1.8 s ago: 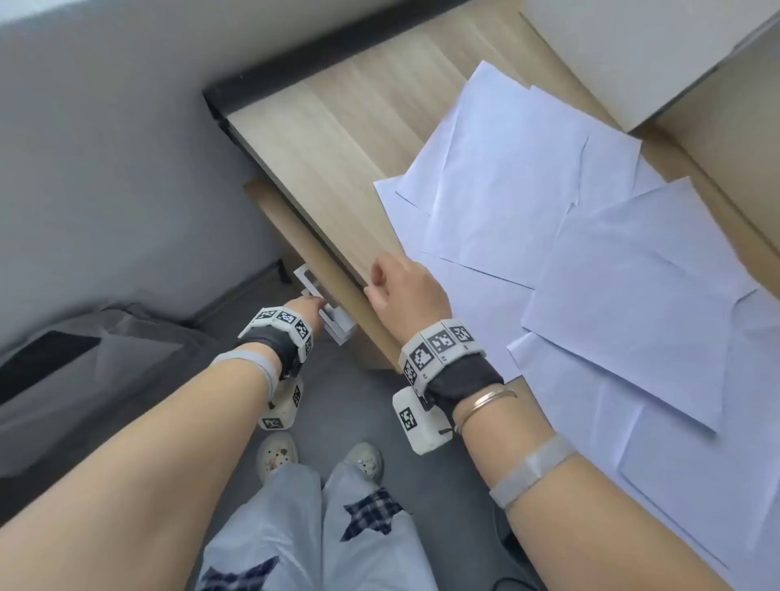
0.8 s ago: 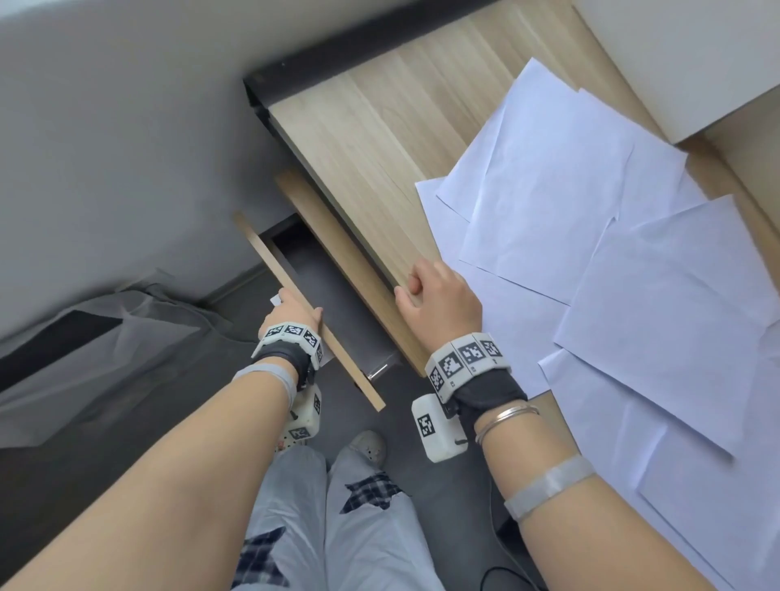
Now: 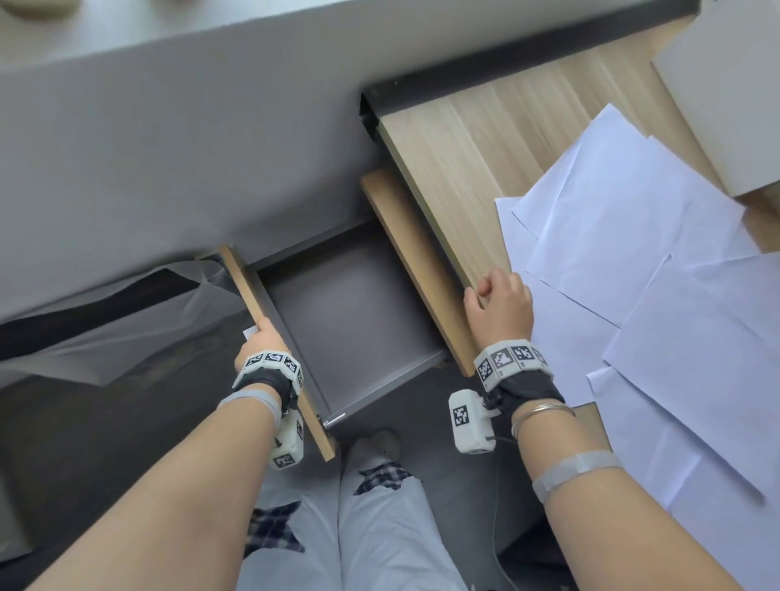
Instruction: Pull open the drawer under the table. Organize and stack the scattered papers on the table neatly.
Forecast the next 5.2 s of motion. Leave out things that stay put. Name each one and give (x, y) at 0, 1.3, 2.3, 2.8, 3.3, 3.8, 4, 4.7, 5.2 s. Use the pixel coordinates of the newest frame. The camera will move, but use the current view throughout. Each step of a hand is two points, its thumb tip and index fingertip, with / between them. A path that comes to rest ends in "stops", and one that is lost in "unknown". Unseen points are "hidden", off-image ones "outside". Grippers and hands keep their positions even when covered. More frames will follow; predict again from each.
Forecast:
wood-fronted grey drawer: (335, 327) (303, 337) hidden hidden hidden hidden hidden hidden hidden
stack of white papers: (607, 219) (607, 219) (589, 221) (608, 236) (630, 257) (615, 236) (626, 253) (647, 297) (646, 311)
white paper sheet: (707, 372) (707, 372) (671, 358) (707, 337) (720, 326) (670, 286) (659, 284) (672, 320) (655, 323)
left hand: (278, 354)/(263, 329) (397, 305)/(388, 294) (586, 206)/(576, 178) (607, 196)/(617, 136) (622, 212)/(623, 212) (629, 187)/(605, 186) (643, 195)/(612, 179) (670, 238)/(642, 228) (676, 250)/(653, 232)
right hand: (473, 289)/(482, 294) (544, 299)/(533, 306) (726, 357)/(752, 318) outside/(775, 388) (751, 369)/(747, 371) (743, 333)/(737, 338) (747, 347)/(779, 359) (770, 341)/outside (757, 354)/(769, 356)

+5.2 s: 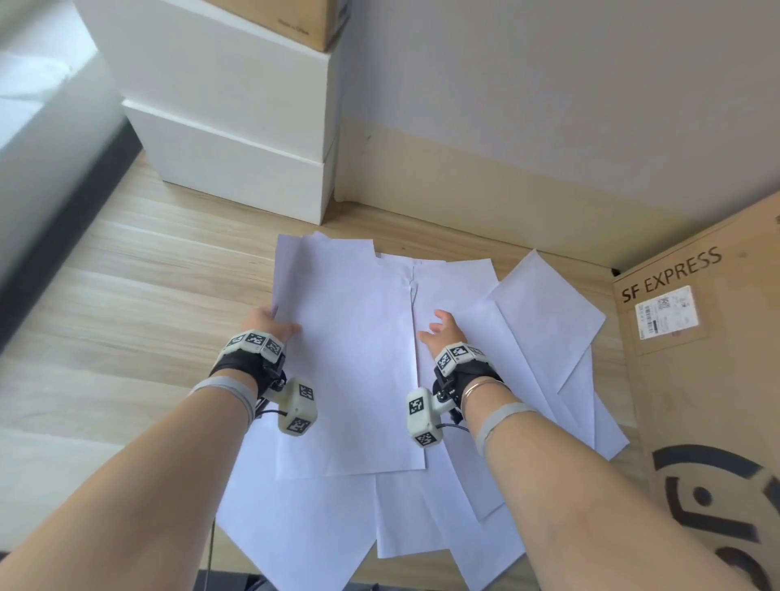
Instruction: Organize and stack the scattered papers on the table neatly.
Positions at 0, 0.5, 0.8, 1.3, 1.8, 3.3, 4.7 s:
stack of white papers: (347, 353) (325, 332) (314, 336) (325, 356) (329, 379) (292, 397) (363, 257)
white paper sheet: (350, 372) (330, 358) (317, 353) hidden hidden hidden hidden
left hand: (298, 329)/(282, 316) (268, 315)/(260, 306) (261, 312)/(250, 304) (231, 394)/(232, 374) (223, 319)/(231, 317) (238, 343)/(200, 323) (311, 243)/(296, 220)
right hand: (418, 332)/(433, 314) (379, 329)/(399, 308) (370, 317)/(375, 302) (395, 325)/(398, 312) (390, 339)/(388, 329) (337, 350)/(354, 310) (413, 256)/(437, 251)

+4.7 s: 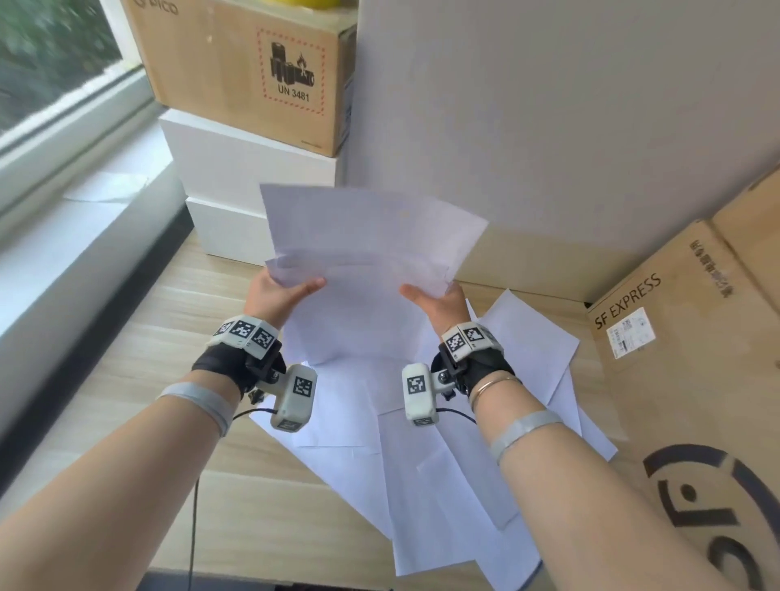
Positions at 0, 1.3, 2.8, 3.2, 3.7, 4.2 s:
stack of white papers: (363, 280) (393, 378) (410, 398) (405, 391) (403, 393) (394, 396)
small bunch of white sheets: (494, 396) (485, 413) (511, 451) (500, 406) (490, 402) (526, 377)
left hand: (327, 279)/(315, 265) (360, 351)/(354, 352) (388, 369)/(383, 369) (381, 364)/(373, 364) (379, 367)/(370, 369) (369, 370)/(359, 370)
right hand: (401, 285)/(418, 280) (473, 381)/(475, 376) (572, 463)/(581, 466) (550, 401)/(555, 404) (534, 393)/(539, 391) (575, 380)/(580, 372)

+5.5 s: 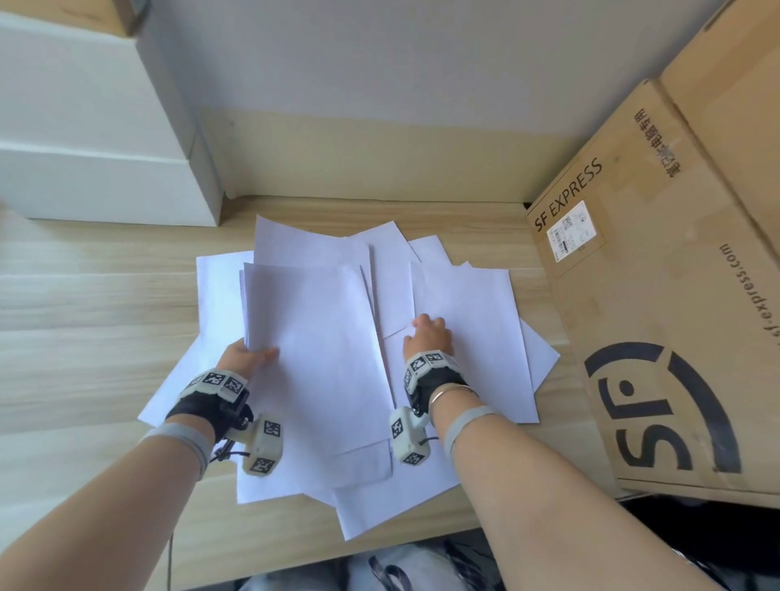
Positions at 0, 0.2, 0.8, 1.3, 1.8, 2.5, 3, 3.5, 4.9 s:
stack of white papers: (317, 359) (298, 360) (301, 366) (309, 367) (302, 376) (315, 362) (292, 364) (289, 370) (311, 368)
white paper sheet: (473, 341) (474, 342) (473, 340) (456, 333) (341, 340) (315, 334) (290, 334) (288, 340) hidden
few loose white sheets: (396, 457) (396, 457) (396, 457) (396, 457) (396, 457) (383, 482) (397, 419) (398, 379) (432, 353)
left hand: (276, 354)/(267, 352) (255, 356)/(248, 354) (257, 362)/(253, 355) (265, 361)/(258, 358) (269, 360)/(264, 355) (277, 355)/(270, 350) (247, 361)/(243, 353) (246, 369)/(241, 360) (267, 358)/(265, 352)
right hand: (411, 335)/(415, 325) (422, 356)/(437, 332) (417, 355)/(433, 341) (403, 351)/(414, 353) (378, 336)/(385, 322) (398, 338)/(389, 343) (410, 334)/(407, 331) (416, 306)/(414, 324) (459, 318)/(466, 320)

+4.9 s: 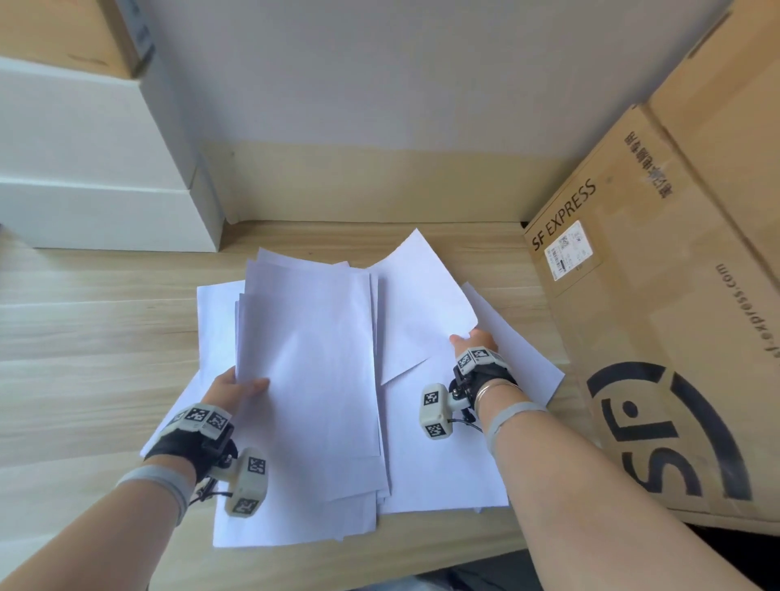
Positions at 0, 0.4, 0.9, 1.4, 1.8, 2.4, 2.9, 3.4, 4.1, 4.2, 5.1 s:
stack of white papers: (310, 392) (330, 393) (323, 393) (315, 395) (308, 408) (337, 397) (348, 334) (337, 256) (330, 247) (329, 248) (327, 261)
few loose white sheets: (429, 378) (460, 416) (469, 400) (486, 335) (410, 369) (355, 362) hidden hidden hidden hidden hidden
left hand: (265, 383)/(263, 376) (289, 379)/(286, 374) (284, 380)/(279, 374) (276, 384)/(274, 376) (277, 380)/(277, 376) (294, 382)/(283, 378) (300, 350)/(297, 344) (292, 261)/(279, 227) (280, 258)/(269, 232) (281, 262)/(272, 237) (282, 254)/(276, 248)
right hand: (457, 340)/(465, 341) (499, 405)/(497, 410) (529, 386)/(543, 383) (555, 337)/(562, 332) (469, 331)/(471, 322) (404, 313)/(412, 317) (389, 327)/(403, 321) (385, 233)/(400, 214) (419, 152)/(409, 148) (433, 139)/(424, 142) (375, 260)/(392, 231)

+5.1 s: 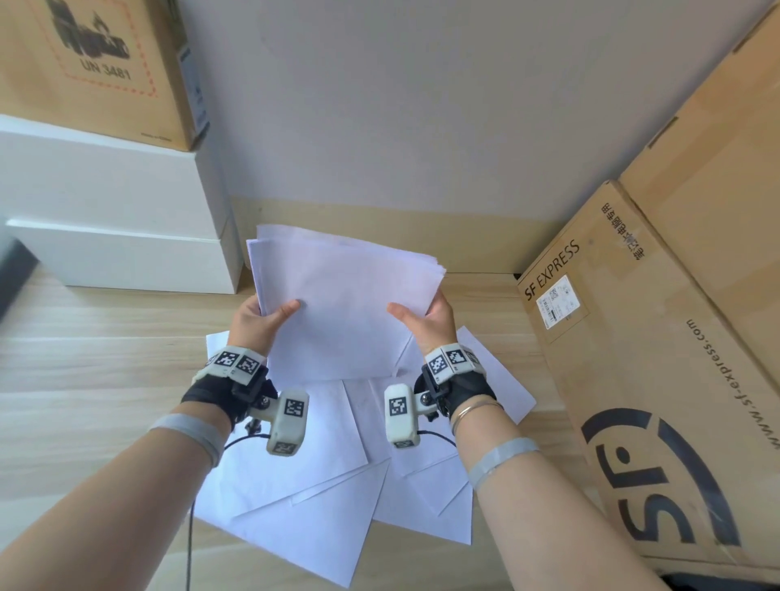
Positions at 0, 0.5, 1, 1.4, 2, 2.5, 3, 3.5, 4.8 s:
stack of white papers: (344, 307) (343, 329) (342, 329) (322, 311) (221, 401) (239, 404) (272, 403) (261, 402) (252, 430)
white paper sheets: (311, 439) (311, 439) (311, 439) (311, 439) (308, 390) (325, 381) (401, 391) (392, 381) (266, 422)
left hand: (304, 300)/(300, 295) (316, 336)/(304, 308) (318, 346)/(303, 331) (302, 321)/(288, 328) (178, 416)/(170, 419) (197, 417)/(189, 418) (236, 409)/(225, 414) (226, 410)/(218, 409) (216, 440)/(207, 443)
right hand: (386, 307)/(402, 283) (371, 340)/(386, 335) (363, 350)/(378, 347) (360, 321)/(366, 318) (313, 406)/(330, 368) (351, 380)/(367, 385) (440, 392)/(454, 390) (440, 377)/(446, 360) (326, 395)/(325, 411)

